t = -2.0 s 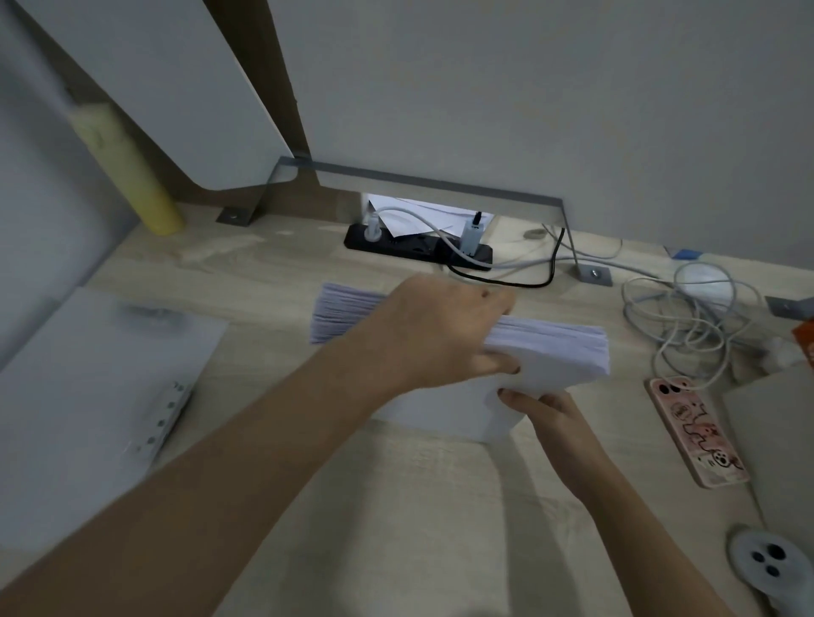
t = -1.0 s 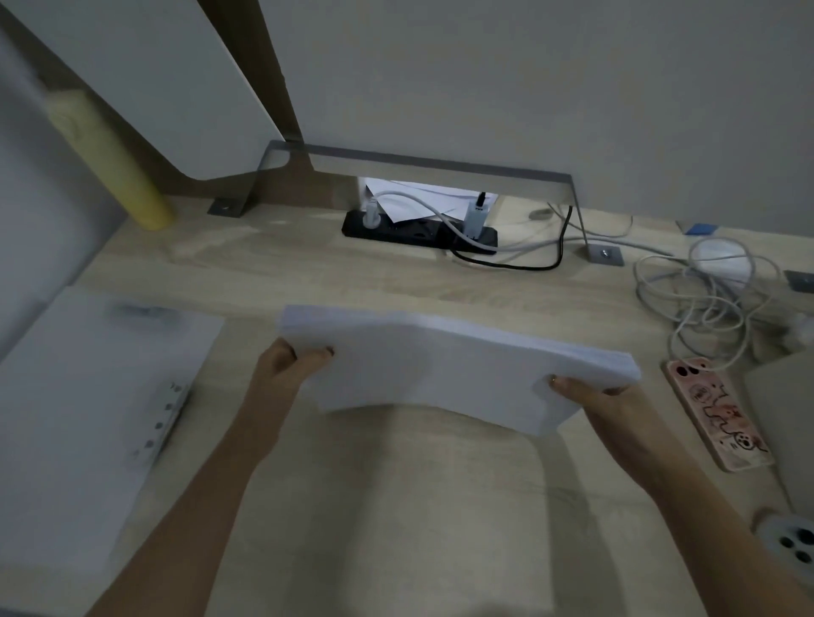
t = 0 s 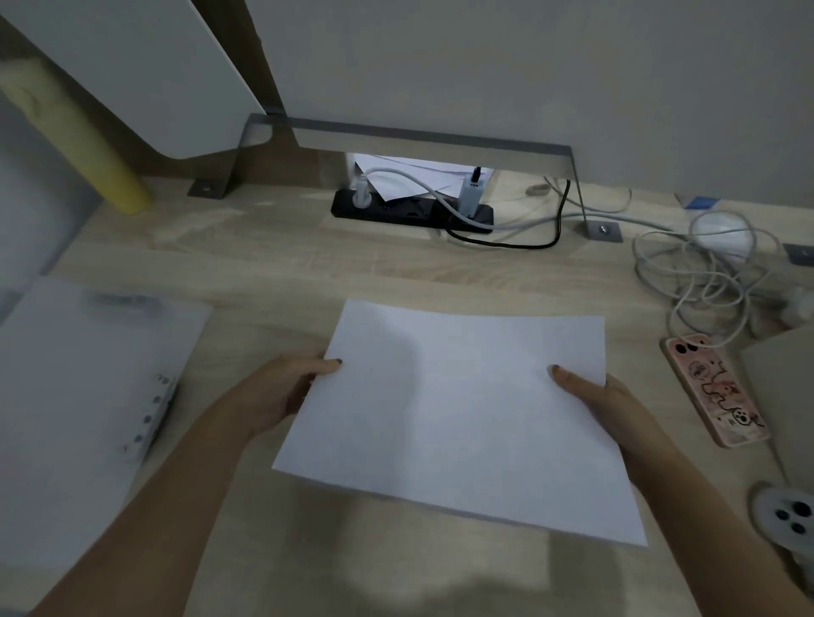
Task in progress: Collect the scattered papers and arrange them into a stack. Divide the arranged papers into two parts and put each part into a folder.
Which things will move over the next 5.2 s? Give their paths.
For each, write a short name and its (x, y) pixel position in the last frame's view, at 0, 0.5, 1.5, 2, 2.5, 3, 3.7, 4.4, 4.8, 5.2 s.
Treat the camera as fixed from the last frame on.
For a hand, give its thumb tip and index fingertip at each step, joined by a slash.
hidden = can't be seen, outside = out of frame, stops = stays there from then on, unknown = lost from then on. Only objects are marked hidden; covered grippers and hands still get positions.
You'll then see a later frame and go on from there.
thick white paper stack: (464, 413) (434, 377) (486, 342) (520, 358) (574, 445) (585, 447) (604, 435) stops
translucent clip folder: (79, 413) (79, 413) (79, 413) (79, 413) (79, 413) (79, 413) (79, 413) (52, 421) (287, 402) (355, 421)
left hand: (349, 366)/(359, 368) (367, 357)/(363, 340) (380, 351)/(370, 331) (438, 344)/(440, 347) (520, 397)/(511, 396) (537, 399)/(527, 404) (350, 365)/(354, 354) (42, 408)/outside (242, 409)/(218, 373) (324, 408)/(323, 397)
right hand: (552, 370)/(534, 367) (505, 447)/(498, 409) (543, 369)/(550, 368) (591, 388)/(581, 367) (646, 427)/(640, 426) (669, 437)/(661, 417) (488, 382)/(483, 357) (151, 445)/(145, 426) (350, 425)/(378, 398) (450, 406)/(449, 378)

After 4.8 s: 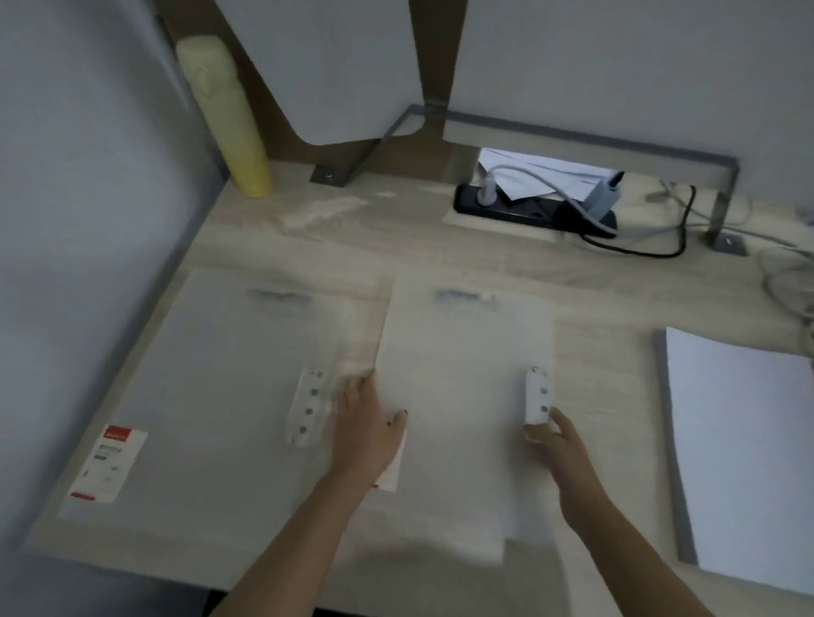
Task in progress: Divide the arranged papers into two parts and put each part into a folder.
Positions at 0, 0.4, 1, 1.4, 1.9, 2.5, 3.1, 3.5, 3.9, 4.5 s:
translucent clip folder: (464, 401) (583, 432) (468, 419) (454, 405) (454, 401) (452, 402) (456, 396) (460, 403) (470, 400) (477, 392)
left hand: (401, 403)/(370, 365) (509, 410)/(480, 396) (347, 338)/(359, 343) (281, 369)/(295, 363) (280, 386)/(297, 376) (282, 351)/(302, 366) (303, 311)/(293, 343) (435, 347)/(434, 324) (500, 378)/(496, 350) (510, 368)/(508, 337)
right hand: (519, 427)/(533, 401) (669, 421)/(652, 391) (432, 403)/(433, 364) (462, 439)/(500, 386) (469, 437)/(503, 387) (468, 439)/(503, 387) (471, 445)/(503, 392) (480, 446)/(509, 396) (489, 438)/(516, 395) (533, 324)/(538, 298)

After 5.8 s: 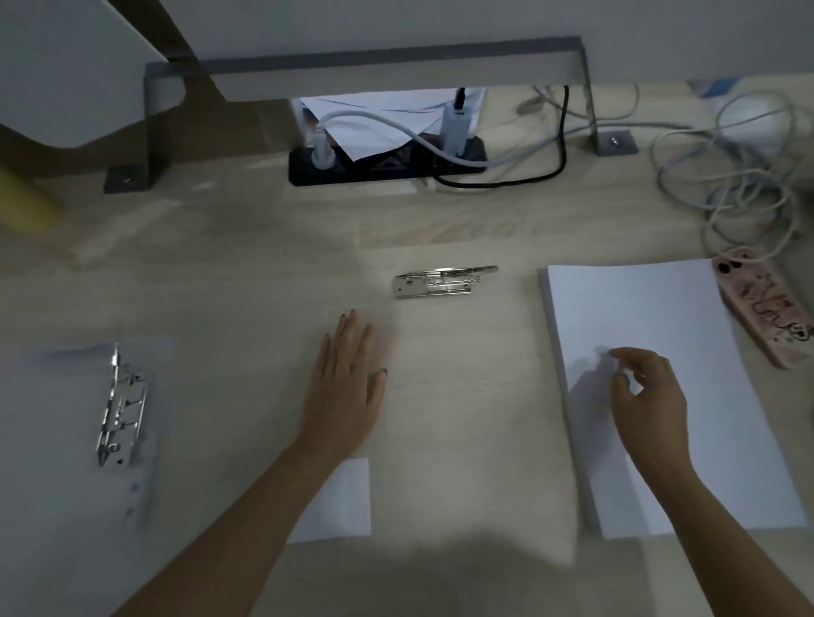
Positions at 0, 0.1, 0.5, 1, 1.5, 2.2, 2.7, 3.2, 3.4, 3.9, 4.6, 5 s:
thin batch of white sheets: hidden hidden hidden hidden hidden (698, 396) (646, 397) (453, 438) (449, 436) (446, 430) (446, 422) (440, 417)
left hand: (378, 363)/(368, 325) (432, 372)/(419, 338) (575, 387)/(586, 387) (585, 386)/(597, 375) (610, 391)/(603, 363) (640, 371)/(602, 362) (556, 384)/(559, 363) (372, 435)/(371, 419) (357, 419)/(361, 434) (348, 409)/(353, 425) (348, 400)/(351, 417) (343, 397)/(345, 415)
right hand: (618, 370)/(610, 350) (619, 381)/(610, 362) (603, 397)/(599, 366) (602, 380)/(605, 358) (628, 374)/(615, 358) (636, 369)/(614, 358) (703, 366)/(729, 344) (526, 400)/(520, 413) (518, 394)/(510, 404) (520, 388)/(511, 404) (518, 381)/(510, 379) (520, 372)/(511, 372)

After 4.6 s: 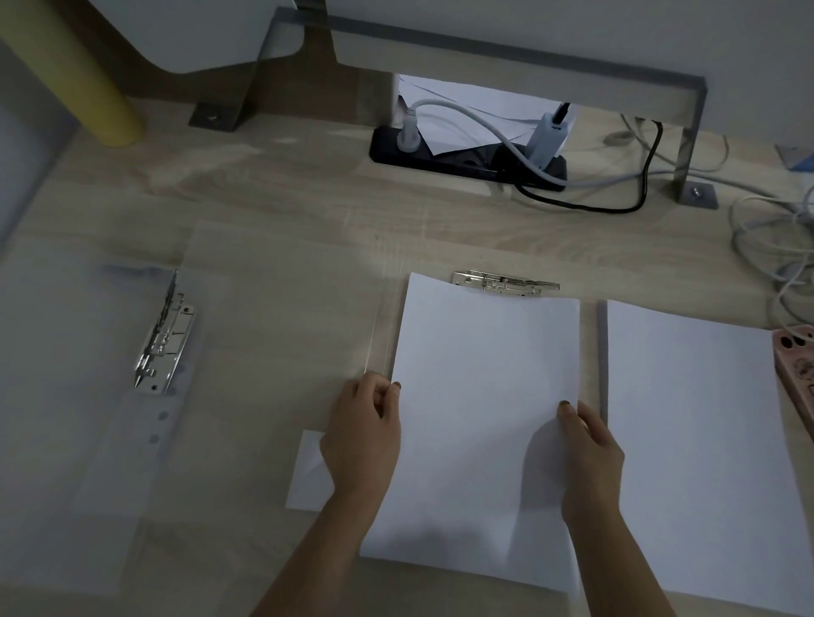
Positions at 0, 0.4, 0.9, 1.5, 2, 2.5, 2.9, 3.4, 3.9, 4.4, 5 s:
left hand: (388, 381)/(387, 398) (384, 377)/(381, 395) (387, 411)/(413, 348) (408, 391)/(422, 353) (445, 389)/(420, 343) (442, 388)/(422, 341) (442, 389)/(423, 342) (442, 386)/(422, 339) (502, 395)/(500, 362) (638, 419)/(639, 422) (670, 434)/(675, 415)
right hand: (561, 403)/(553, 400) (566, 395)/(555, 392) (565, 392)/(561, 387) (562, 389)/(554, 386) (571, 327)/(583, 316) (508, 287)/(494, 244) (480, 302)/(470, 252) (480, 300)/(460, 247) (657, 437)/(658, 387) (655, 458)/(657, 417) (679, 432)/(666, 404)

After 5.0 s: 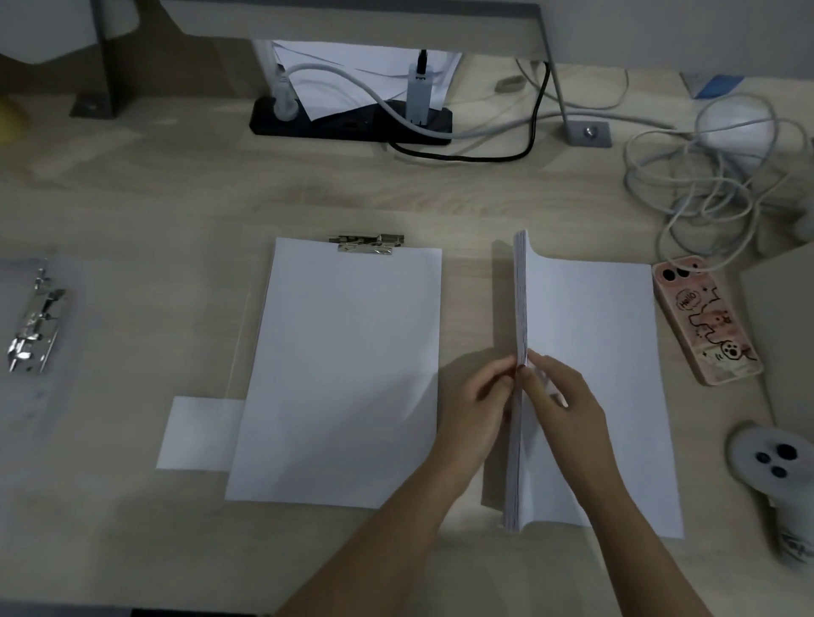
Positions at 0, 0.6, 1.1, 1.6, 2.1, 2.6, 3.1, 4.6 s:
thick white paper stack: (588, 388) (589, 387) (598, 358) stops
translucent clip folder: (235, 363) (235, 363) (235, 363) (235, 363) (284, 378) (238, 367) (212, 363) (123, 371)
thin batch of white sheets: hidden (593, 392) (577, 387) (391, 350) (84, 388) (25, 364) (32, 357) (46, 359)
left hand: (512, 371)/(526, 354) (515, 379)/(522, 352) (503, 363)/(497, 366) (338, 319)/(354, 304) outside outside outside/(7, 280) outside/(6, 349)
right hand: (524, 369)/(527, 345) (533, 372)/(529, 354) (542, 372)/(533, 354) (507, 361)/(491, 333) (234, 379)/(230, 359) (176, 365)/(180, 347) (176, 361)/(178, 343) (185, 366)/(193, 348)

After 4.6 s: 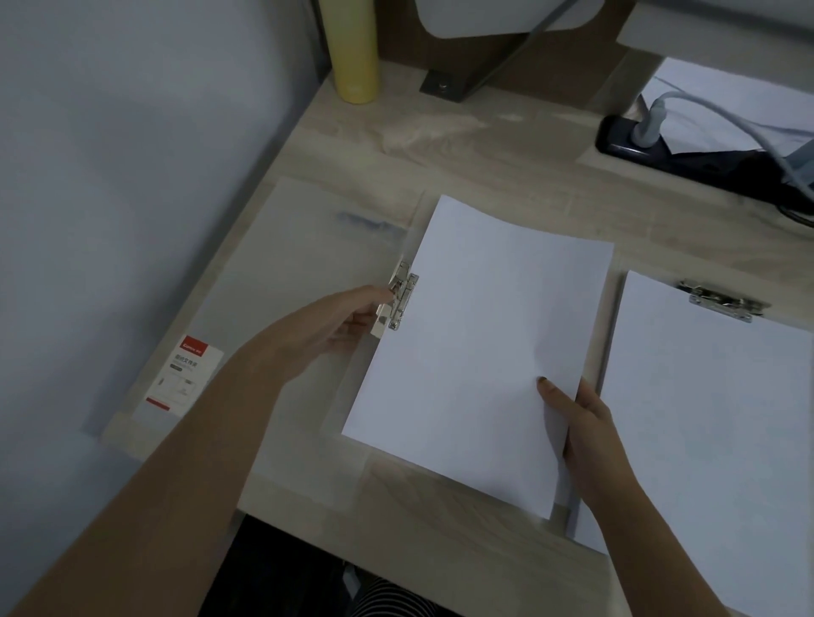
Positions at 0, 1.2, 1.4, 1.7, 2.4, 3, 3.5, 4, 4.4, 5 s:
translucent clip folder: (589, 394) (630, 416) (736, 458) outside (672, 428) (640, 394) (640, 394) (640, 394) (570, 384) (425, 341)
translucent clip folder: (267, 324) (267, 324) (267, 324) (267, 324) (267, 324) (311, 343) (406, 343) (676, 456) (652, 453) (615, 448)
thin batch of white sheets: (486, 350) (551, 379) outside outside (697, 437) (644, 392) (644, 392) (644, 392) (573, 382) (430, 342)
left hand: (398, 299)/(402, 316) (443, 311)/(448, 320) (655, 332)/(676, 338) (725, 408)/(710, 376) (540, 406)/(497, 356) (286, 305)/(212, 281) (316, 272)/(305, 279) (636, 383)/(612, 344) (550, 386)/(536, 346) (506, 395)/(483, 340)
right hand: (540, 381)/(536, 361) (534, 382)/(551, 351) (685, 374)/(614, 363) outside (656, 452)/(728, 408) (395, 362)/(406, 347) (496, 314)/(501, 305) outside outside (766, 464)/(792, 445)

